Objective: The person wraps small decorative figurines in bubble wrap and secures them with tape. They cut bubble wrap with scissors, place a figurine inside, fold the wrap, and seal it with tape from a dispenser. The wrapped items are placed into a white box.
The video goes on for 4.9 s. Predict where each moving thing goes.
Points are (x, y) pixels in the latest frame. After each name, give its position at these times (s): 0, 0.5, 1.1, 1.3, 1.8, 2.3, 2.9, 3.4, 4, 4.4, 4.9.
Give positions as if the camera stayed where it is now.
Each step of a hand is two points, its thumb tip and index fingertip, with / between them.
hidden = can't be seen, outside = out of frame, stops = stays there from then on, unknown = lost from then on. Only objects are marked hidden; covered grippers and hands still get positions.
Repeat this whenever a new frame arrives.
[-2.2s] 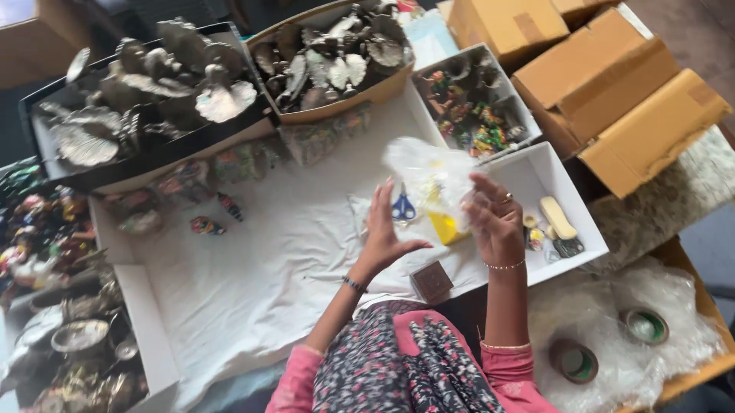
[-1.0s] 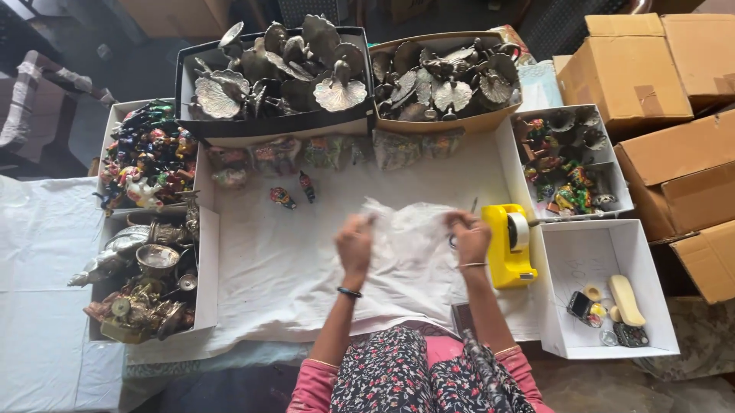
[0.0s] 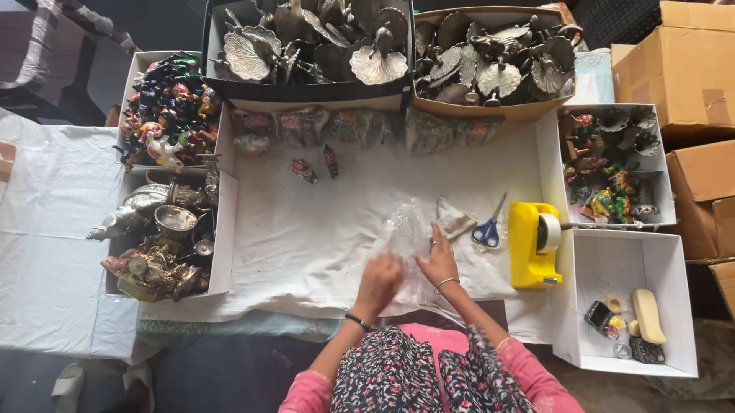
clear bubble wrap sheet: (408, 247) (388, 239) (379, 237) (377, 241) (389, 233) (384, 224) (365, 234) (371, 232) (361, 213) (365, 224) (358, 221)
blue-handled scissors: (489, 227) (489, 227) (489, 227) (489, 227) (489, 227) (489, 227) (490, 225) (487, 241) (484, 260) (447, 287) (450, 280)
left hand: (408, 277)/(401, 260) (340, 227)/(333, 233) (385, 265)/(355, 229) (354, 245)/(339, 225) (392, 230)/(397, 203) (404, 272)/(421, 249) (398, 253)/(395, 233) (398, 238)/(394, 237) (383, 248)/(396, 231) (419, 250)/(408, 225) (391, 243)/(388, 221)
right hand: (414, 255)/(434, 220) (440, 227)/(443, 224) (395, 246)/(394, 222) (407, 244)/(413, 221) (408, 243)/(413, 216) (413, 249)/(414, 219) (481, 241)/(493, 226) (477, 251)/(483, 246) (481, 274)/(486, 266) (449, 300)/(439, 295) (447, 284)/(439, 289)

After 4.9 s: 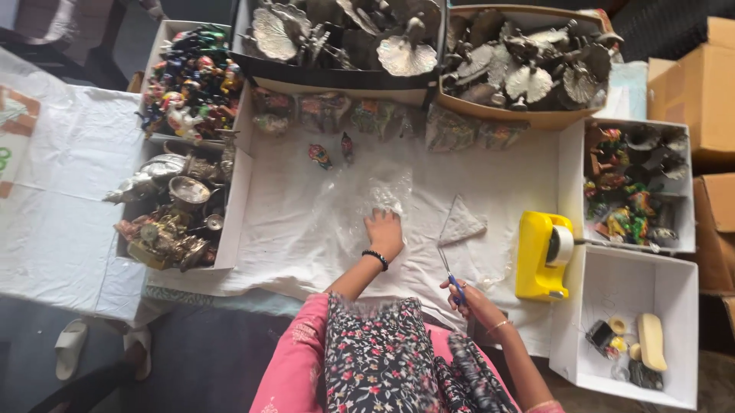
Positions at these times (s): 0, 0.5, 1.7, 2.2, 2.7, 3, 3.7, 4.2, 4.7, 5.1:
clear bubble wrap sheet: (367, 212) (371, 213) (366, 219) (364, 215) (365, 227) (366, 231) (365, 243) stops
blue-handled scissors: (452, 282) (448, 289) (440, 262) (431, 246) (431, 240) (438, 248) (412, 232) (404, 228) (389, 214) (385, 202)
left hand: (397, 239)/(396, 216) (411, 236)/(411, 220) (415, 249)/(432, 222) (409, 252)/(436, 226) (417, 259)/(406, 229) (403, 248)/(401, 233) (406, 259)/(392, 231) stops
right hand: (450, 285)/(441, 289) (446, 292)/(435, 293) (439, 272)/(440, 268) (429, 256)/(440, 256) (430, 249)/(431, 239) (437, 257)/(441, 253) (414, 243)/(417, 230) (407, 236)/(413, 227) (393, 224)/(402, 218) (389, 213)/(394, 207)

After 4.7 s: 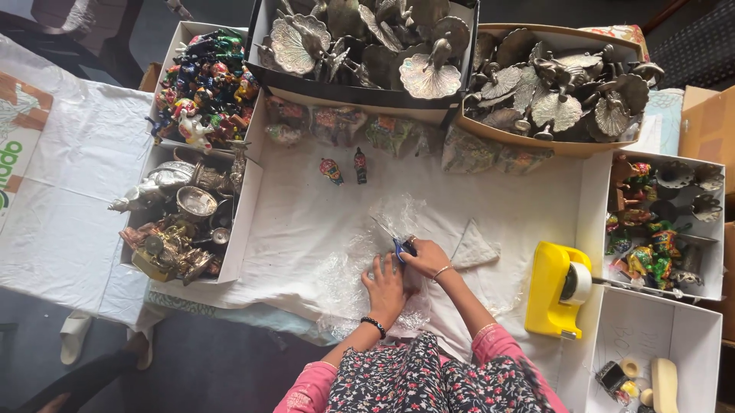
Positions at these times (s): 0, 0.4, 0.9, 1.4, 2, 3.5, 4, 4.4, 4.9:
clear bubble wrap sheet: (370, 273) (368, 274) (373, 283) (351, 285) (379, 266) (372, 245) (364, 246) (361, 251) (336, 258)
blue-handled scissors: (399, 243) (395, 231) (419, 266) (435, 282) stops
bubble wrap offcut strip: hidden hidden (312, 187) (347, 215) (437, 181) (639, 267) (639, 277) (639, 277) hidden
painted figurine with brown base: hidden hidden hidden hidden hidden (648, 219) (648, 213) (682, 267) (622, 259)
left hand: (413, 291)/(398, 256) (412, 290)/(401, 260) (413, 295)/(411, 257) (414, 293)/(406, 268) (417, 299)/(417, 271) (406, 248)/(387, 236) (399, 279)/(390, 272) (400, 282)/(390, 274) (405, 244)/(371, 228)
right hand: (402, 254)/(411, 247) (398, 242)/(403, 235) (429, 274)/(423, 269) (352, 223)/(355, 218) (442, 200)/(443, 200) (631, 277)/(635, 253) (655, 221)/(660, 218) (691, 270)/(695, 262) (546, 266)/(535, 254)

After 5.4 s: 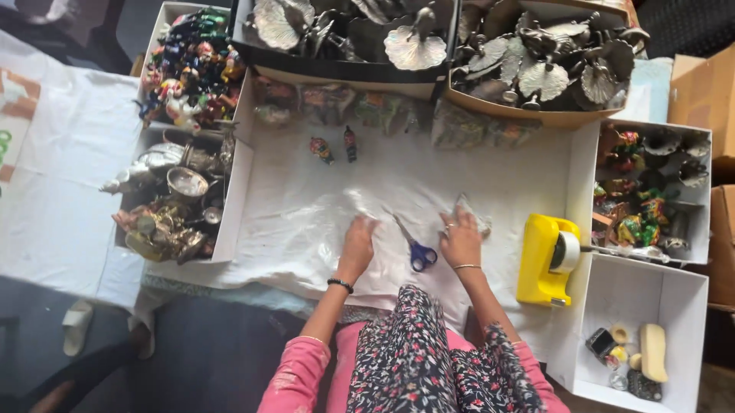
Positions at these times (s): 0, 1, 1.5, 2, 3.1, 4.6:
clear bubble wrap sheet: (333, 235) (353, 212) (330, 222) (343, 229) stops
blue-handled scissors: (417, 250) (438, 269) (440, 269) (408, 251) (411, 251) (420, 256)
small folded white cloth: (471, 215) (471, 215) (471, 215) (471, 215) (471, 215) (452, 215)
left hand: (369, 236)/(377, 221) (390, 258)/(393, 233) (394, 237)/(378, 209) (400, 232)/(383, 212) (409, 225)/(392, 211) (388, 212)/(392, 208)
right hand: (439, 232)/(438, 213) (441, 281)/(441, 270) (432, 271)/(431, 272) (403, 257)/(414, 249) (410, 260)/(417, 246) (440, 214)/(441, 211)

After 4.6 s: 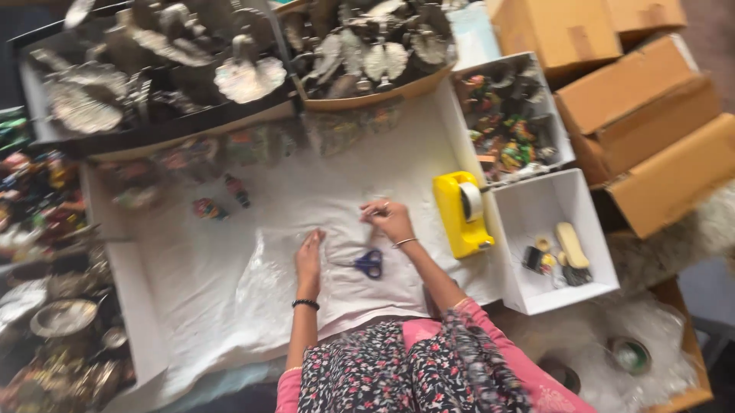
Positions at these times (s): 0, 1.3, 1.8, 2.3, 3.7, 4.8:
clear bubble wrap sheet: (281, 270) (279, 267) (266, 285) (263, 267) (256, 258) (281, 251)
blue-handled scissors: (364, 264) (364, 264) (353, 258) (388, 270) (346, 270) (324, 264)
left hand: (315, 235)/(318, 230) (339, 256)/(334, 232) (328, 252)/(310, 237) (328, 278)/(317, 235) (319, 285)/(335, 241) (284, 275)/(289, 234)
right hand: (364, 217)/(363, 214) (586, 163)/(592, 160) (359, 261)/(353, 253) (397, 280)/(388, 269) (336, 284)/(347, 282) (313, 281)/(329, 279)

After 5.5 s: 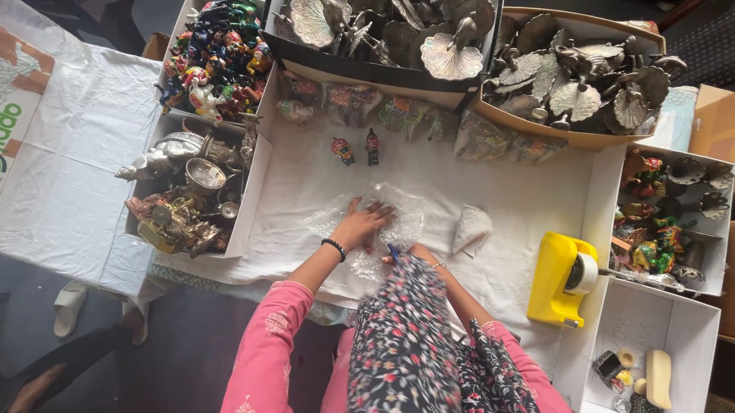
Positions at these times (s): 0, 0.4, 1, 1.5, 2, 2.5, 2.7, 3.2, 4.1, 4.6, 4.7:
clear bubble wrap sheet: (373, 227) (388, 220) (379, 220) (387, 216) (361, 210) (364, 211) (360, 201) (369, 187) (420, 250) (388, 256) (422, 276)
blue-handled scissors: (393, 250) (394, 247) (387, 239) (389, 242) (385, 231) (382, 224) (386, 220) (460, 278) (488, 277) (499, 298) (499, 298)
left hand: (366, 253)/(395, 216) (377, 235)/(399, 218) (369, 252)/(388, 235) (373, 258)/(398, 224) (367, 224)/(380, 208) (361, 234)/(369, 223) (361, 229)/(372, 213) (388, 256)/(392, 237) (423, 278)/(410, 269) (391, 277)/(384, 257) (425, 299)/(417, 278)
right hand: (396, 251)/(397, 251) (392, 254)/(399, 255) (378, 244)/(390, 251) (385, 244)/(385, 244) (373, 237)/(387, 244) (370, 229)/(385, 238) (372, 229)/(385, 237) (446, 288)/(455, 264) (479, 282)/(481, 265) (426, 300)/(424, 269) (417, 292)/(424, 270)

